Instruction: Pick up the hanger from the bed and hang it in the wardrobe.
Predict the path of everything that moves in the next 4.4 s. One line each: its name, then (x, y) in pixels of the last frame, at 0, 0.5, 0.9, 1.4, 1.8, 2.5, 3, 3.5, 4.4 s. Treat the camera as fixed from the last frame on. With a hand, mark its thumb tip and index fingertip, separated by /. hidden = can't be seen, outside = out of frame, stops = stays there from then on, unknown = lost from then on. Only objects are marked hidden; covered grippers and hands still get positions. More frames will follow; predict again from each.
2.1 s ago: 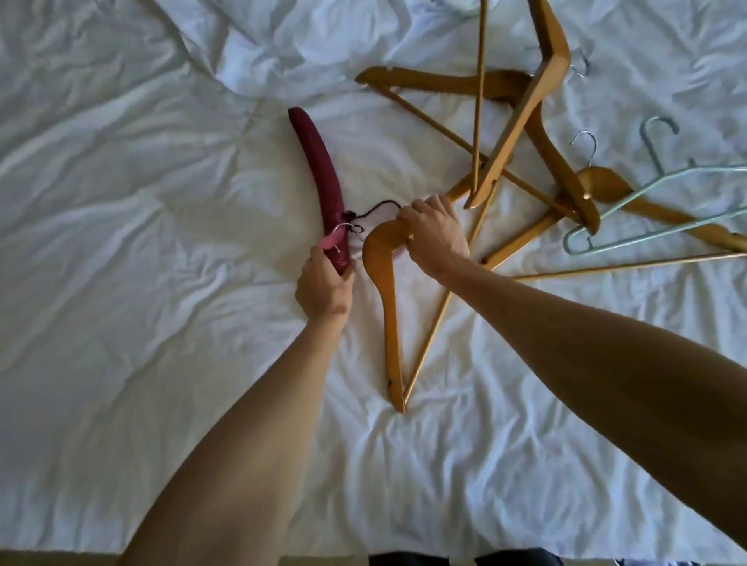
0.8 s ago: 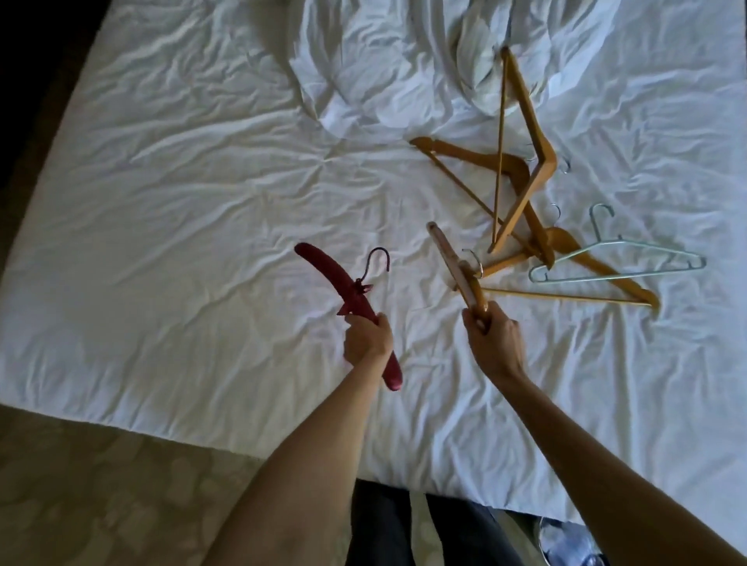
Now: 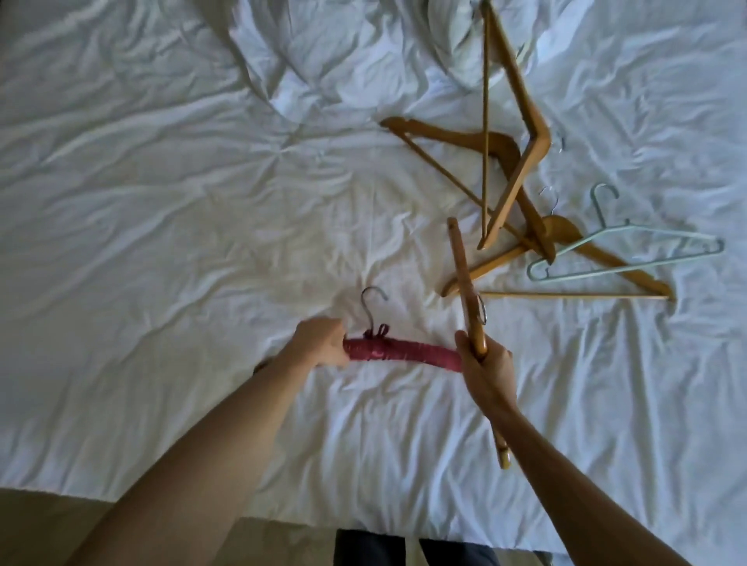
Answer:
dark red padded hanger: (369, 349) (303, 376) outside hidden hidden hidden hidden hidden hidden
wooden hanger: (473, 321) (418, 422) outside hidden hidden hidden hidden hidden hidden
left hand: (339, 364)/(332, 348) (341, 433)/(332, 471) outside unknown
right hand: (460, 334)/(470, 363) (385, 448)/(398, 458) outside unknown

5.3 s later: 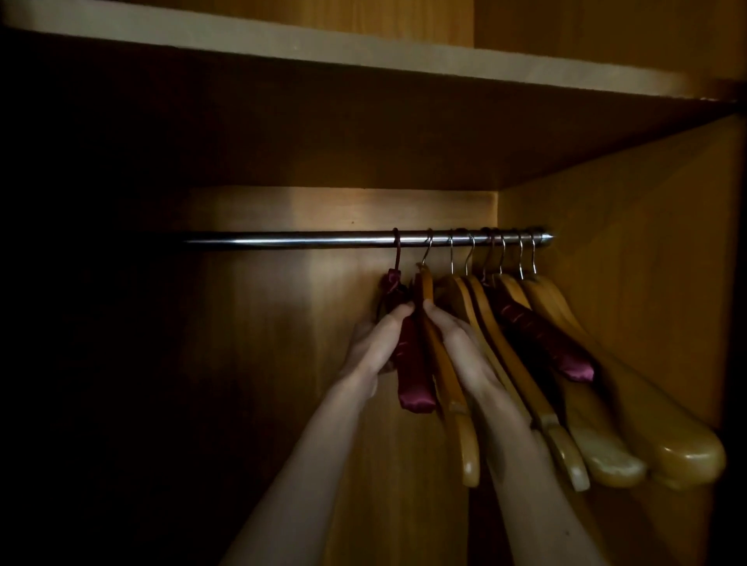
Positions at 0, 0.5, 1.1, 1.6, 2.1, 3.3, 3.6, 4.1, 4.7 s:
left hand: (412, 299)/(411, 316) (404, 452)/(422, 489) outside unknown

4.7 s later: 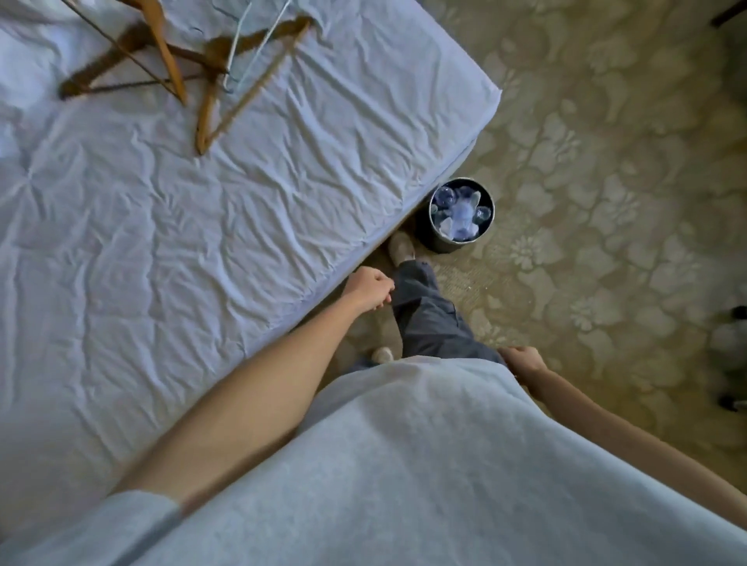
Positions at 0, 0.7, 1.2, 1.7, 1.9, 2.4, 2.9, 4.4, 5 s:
mint green plastic hanger: (251, 35) (251, 35) (251, 35) (302, 23) (317, 19) (320, 24) (295, 47) outside outside
wooden hanger: (224, 58) (224, 58) (224, 58) (224, 58) (224, 58) (243, 76) (229, 121) outside outside
left hand: (389, 282)/(392, 292) (275, 174)/(284, 176) (230, 91)/(235, 101) (231, 80)/(235, 88) (245, 54)/(258, 74) (256, 41)/(263, 72) (244, 89)/(251, 103) outside outside
right hand: (500, 359)/(496, 368) (337, 101)/(336, 113) (249, 44)/(249, 48) (270, 57)/(281, 63) (274, 26)/(290, 43) (284, 35)/(294, 55) (287, 39)/(302, 47) outside outside

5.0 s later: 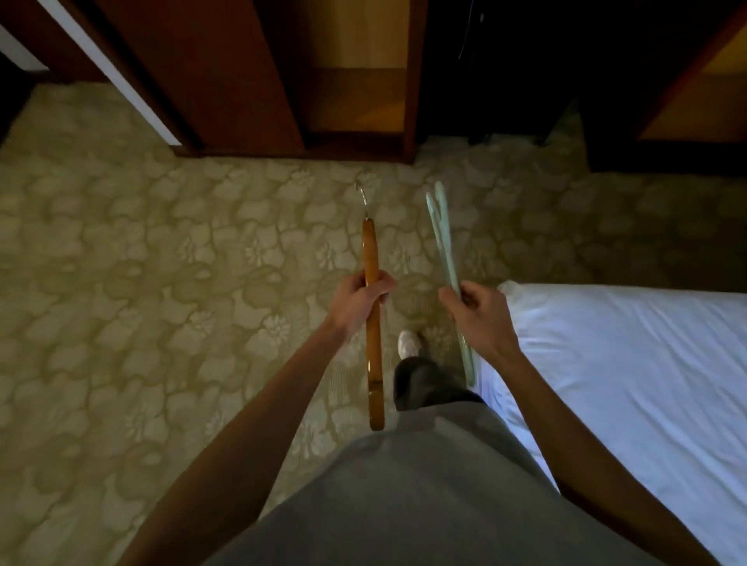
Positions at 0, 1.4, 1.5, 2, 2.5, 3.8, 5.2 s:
mint green plastic hanger: (451, 274) outside outside outside outside outside hidden
wooden hanger: (372, 292) outside outside outside outside outside hidden
left hand: (394, 285)/(394, 290) outside outside outside outside outside (301, 55)/(296, 54)
right hand: (441, 290)/(447, 308) outside outside outside outside outside (288, 103)/(283, 103)

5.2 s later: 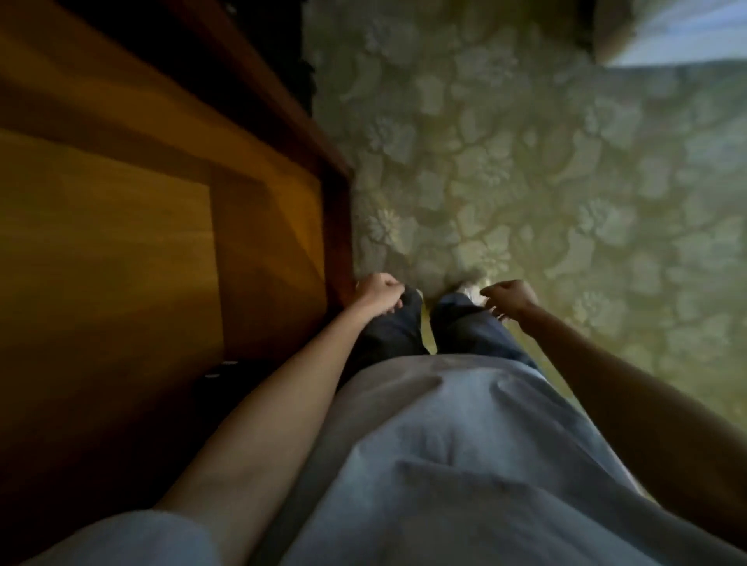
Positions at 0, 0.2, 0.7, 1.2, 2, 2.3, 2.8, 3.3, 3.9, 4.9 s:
left hand: (399, 287)/(401, 295) (478, 275)/(478, 283) (584, 249)/(587, 259) (683, 155)/(701, 158) outside outside outside outside outside outside
right hand: (485, 296)/(483, 305) (553, 336)/(543, 339) (647, 364)/(631, 364) outside outside outside outside outside outside outside

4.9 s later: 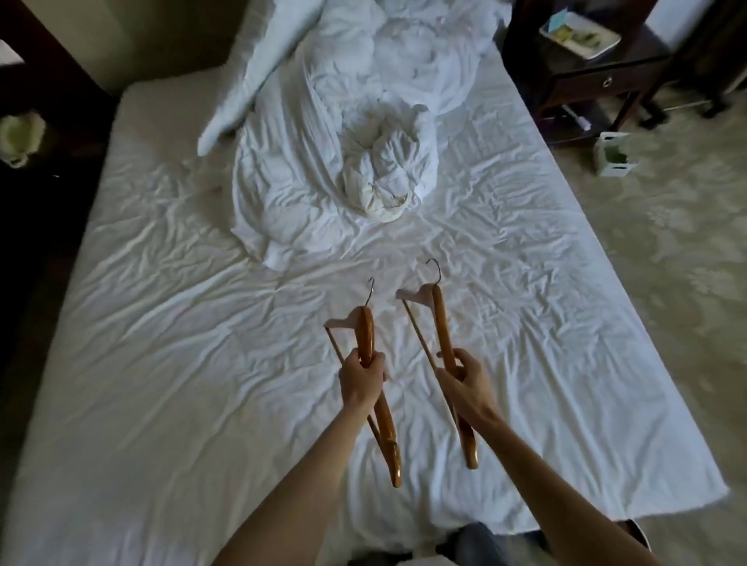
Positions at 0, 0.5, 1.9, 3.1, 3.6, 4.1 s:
wooden hanger: (368, 356) (283, 493) outside hidden hidden hidden
wooden hanger: (444, 344) (339, 405) outside outside hidden hidden
left hand: (381, 353)/(381, 360) (288, 489)/(303, 510) outside unknown
right hand: (438, 370)/(438, 358) (322, 493)/(339, 504) outside unknown

